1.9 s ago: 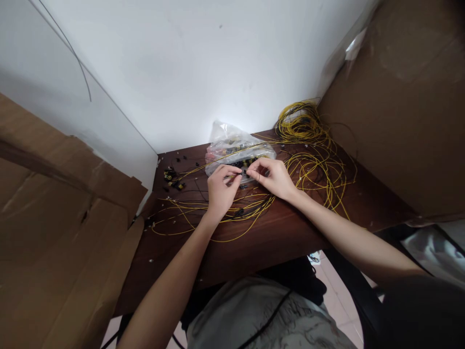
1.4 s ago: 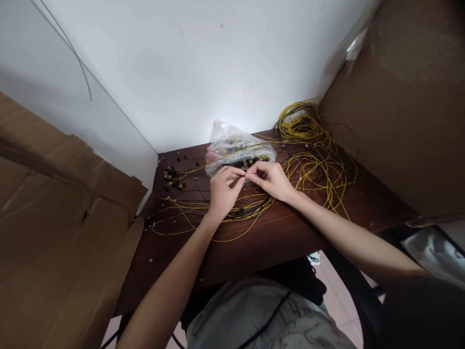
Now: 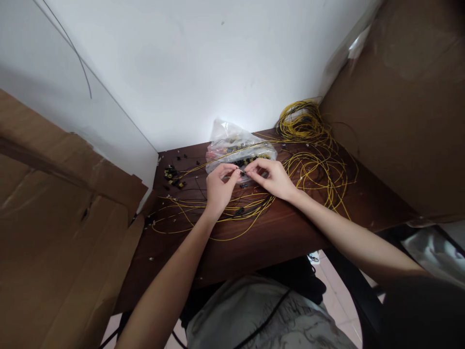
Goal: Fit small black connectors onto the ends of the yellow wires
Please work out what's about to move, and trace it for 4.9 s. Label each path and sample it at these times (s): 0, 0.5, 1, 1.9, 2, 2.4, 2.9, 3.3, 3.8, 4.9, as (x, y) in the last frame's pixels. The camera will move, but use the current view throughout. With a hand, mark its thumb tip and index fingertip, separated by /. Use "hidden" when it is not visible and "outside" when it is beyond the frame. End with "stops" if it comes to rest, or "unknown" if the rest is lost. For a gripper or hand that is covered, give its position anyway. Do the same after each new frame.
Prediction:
left hand: (241, 172)/(239, 170) (244, 174)/(244, 172) (244, 175)/(243, 171) (247, 180)/(247, 176) stops

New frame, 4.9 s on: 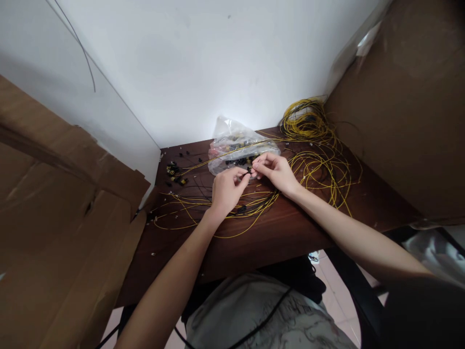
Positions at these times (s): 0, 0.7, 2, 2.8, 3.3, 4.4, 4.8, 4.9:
left hand: (248, 177)/(250, 175) (249, 176)/(250, 176) (247, 176)/(251, 178) (248, 177)/(250, 178) (248, 177)/(251, 178) (247, 177)/(250, 178) (244, 172)/(246, 165) (244, 170)/(247, 164)

